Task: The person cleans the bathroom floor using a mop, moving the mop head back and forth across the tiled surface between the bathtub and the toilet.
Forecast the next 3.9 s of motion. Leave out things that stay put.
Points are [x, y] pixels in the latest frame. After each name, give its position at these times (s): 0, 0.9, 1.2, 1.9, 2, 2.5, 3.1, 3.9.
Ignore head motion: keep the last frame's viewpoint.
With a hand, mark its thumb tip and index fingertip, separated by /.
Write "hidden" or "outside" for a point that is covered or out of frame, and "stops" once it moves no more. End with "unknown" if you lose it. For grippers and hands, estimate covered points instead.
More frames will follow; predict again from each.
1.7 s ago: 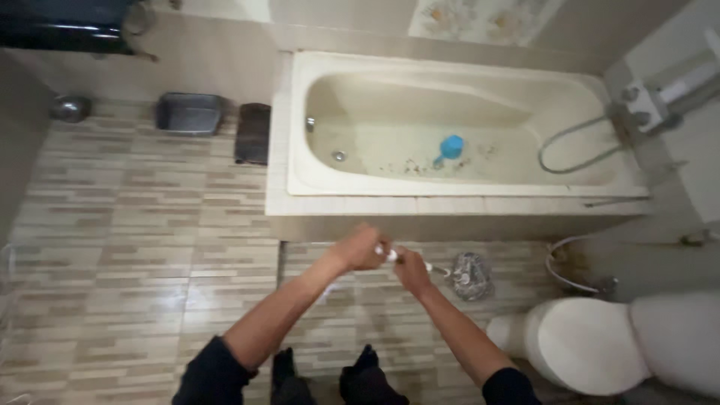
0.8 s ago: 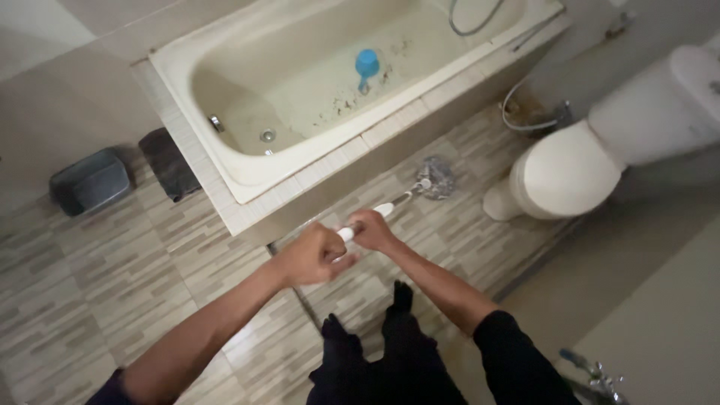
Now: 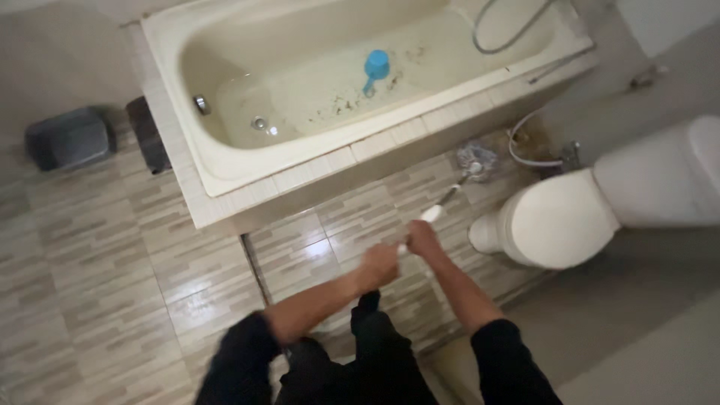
string mop with metal and white handle: [433, 213] [273, 217] [180, 257] [415, 188] [424, 180] [380, 185] [157, 306] [399, 199]
left hand: [393, 261]/[400, 242] [165, 215]/[154, 248] outside [445, 163]/[416, 154] [453, 149]/[426, 141] [349, 163]/[351, 167] [8, 380]/outside [491, 224]/[456, 213]
right hand: [403, 234]/[406, 230] [272, 221]/[272, 213] [203, 250]/[211, 240] [391, 174]/[398, 156] [405, 171]/[411, 147] [371, 190]/[373, 186] [187, 274]/[191, 241] [401, 192]/[413, 180]

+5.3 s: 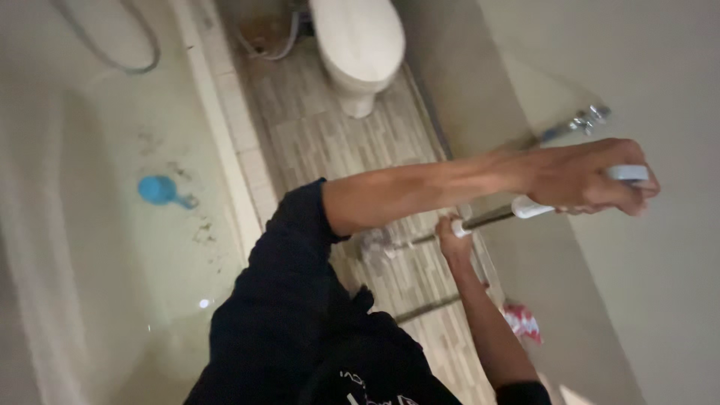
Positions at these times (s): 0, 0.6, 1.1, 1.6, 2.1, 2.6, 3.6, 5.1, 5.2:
string mop with metal and white handle: [461, 227] [447, 169] [347, 27] [425, 149] [510, 280] [450, 139] [427, 213] [451, 10] [455, 27]
left hand: [629, 206]/[609, 197] [544, 107]/[536, 108] [395, 48]/[382, 32] [514, 225]/[536, 215] [655, 334]/[672, 337] [557, 67]/[546, 39] [505, 296]/[508, 279] [493, 38]/[491, 30] [496, 70]/[498, 60]
right hand: [443, 214]/[441, 221] [429, 181]/[428, 190] [352, 70]/[353, 75] [417, 183]/[417, 185] [488, 284]/[487, 288] [424, 169]/[432, 166] [421, 195]/[434, 192] [425, 37]/[423, 38] [433, 55]/[427, 59]

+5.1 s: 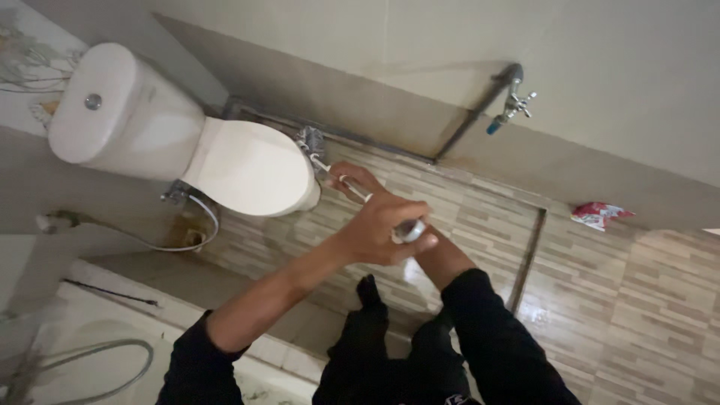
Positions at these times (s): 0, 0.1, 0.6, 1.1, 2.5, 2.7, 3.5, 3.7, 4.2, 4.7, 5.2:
string mop with metal and white handle: [347, 182] [365, 188] [605, 266] [699, 283] [394, 157] [464, 186] [641, 274] [548, 225] [373, 148] [533, 204] outside
left hand: [438, 242]/[426, 232] [468, 257]/[459, 245] outside outside [389, 166]/[388, 145] [451, 195]/[454, 174] [614, 271]/[629, 260] [532, 231]/[546, 212] [369, 157]/[368, 142] [526, 212]/[528, 196] outside
right hand: [335, 182]/[335, 183] [356, 187]/[356, 194] [549, 254]/[556, 259] [692, 260]/[696, 263] [466, 163]/[460, 169] [586, 207]/[573, 208] outside outside [475, 167]/[462, 171] outside outside

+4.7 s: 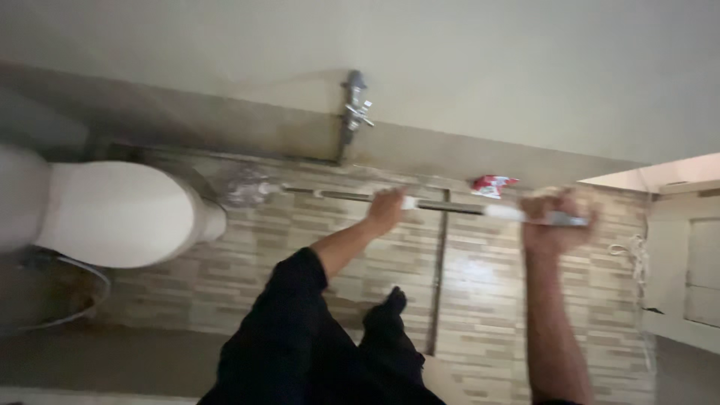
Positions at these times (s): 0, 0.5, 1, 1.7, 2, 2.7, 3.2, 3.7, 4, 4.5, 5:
string mop with metal and white handle: [405, 202] [597, 281] [435, 228] [330, 202] [473, 237] [522, 285] [328, 219] [411, 259] [578, 311] [608, 338] [440, 300]
left hand: [407, 208]/[406, 192] [576, 282]/[593, 269] [422, 234]/[437, 216] [323, 202]/[325, 188] [460, 237]/[464, 225] [499, 283]/[512, 265] [324, 225]/[320, 203] [402, 257]/[404, 242] [565, 311]/[569, 292] [591, 340]/[598, 316] [429, 302]/[433, 276]
right hand: [603, 213]/[569, 220] outside [630, 277]/[598, 272] [452, 208]/[440, 214] [690, 266]/[654, 275] outside [468, 246]/[448, 250] [569, 298]/[553, 301] outside outside [647, 322]/[603, 312]

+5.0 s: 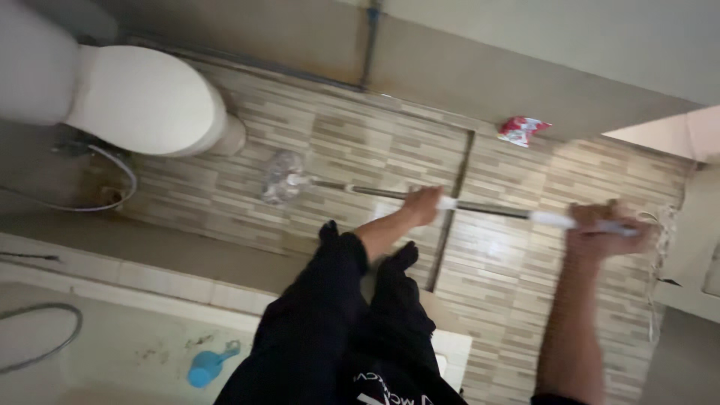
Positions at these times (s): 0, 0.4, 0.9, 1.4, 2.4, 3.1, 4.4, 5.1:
string mop with metal and white handle: [444, 202] [244, 192] [377, 196] [645, 297] [366, 107] [351, 72] [463, 113] [327, 64]
left hand: [434, 209]/[441, 185] [265, 199]/[261, 182] [390, 201]/[394, 187] [641, 310]/[663, 294] [384, 133]/[392, 114] [366, 96]/[365, 77] [459, 124]/[471, 110] [346, 83]/[340, 66]
right hand: [656, 229]/[611, 214] [349, 211]/[341, 207] [540, 202]/[528, 209] outside [521, 146]/[500, 150] [495, 85]/[484, 91] [659, 138]/[629, 138] [452, 69]/[444, 75]

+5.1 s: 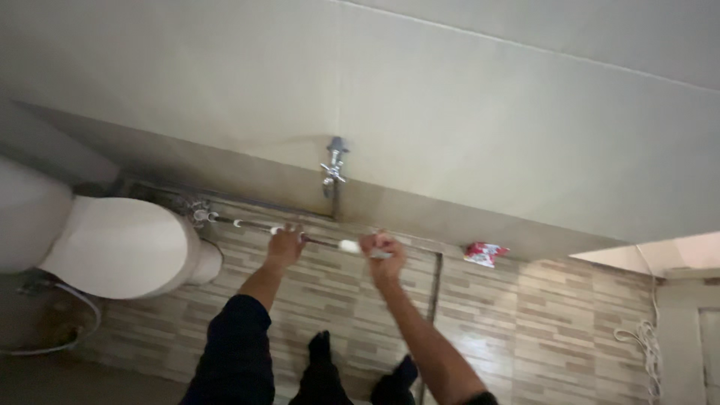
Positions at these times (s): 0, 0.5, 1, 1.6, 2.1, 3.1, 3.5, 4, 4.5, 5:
string mop with metal and white handle: [283, 233] [552, 324] [592, 364] [323, 242] [254, 232] [579, 347] [470, 286] [249, 230] [266, 232] [563, 315]
left hand: [305, 240]/[301, 224] [536, 327]/[541, 312] [567, 363]/[584, 352] [338, 247]/[340, 231] [276, 240]/[274, 228] [593, 360]/[604, 350] [482, 296]/[496, 283] [277, 238]/[275, 229] [291, 238]/[292, 226] [552, 319]/[558, 305]
right hand: [388, 244]/[382, 248] outside outside [445, 258]/[438, 267] [347, 246]/[344, 250] outside [700, 343]/[667, 334] [345, 246]/[333, 247] [383, 241]/[370, 254] outside

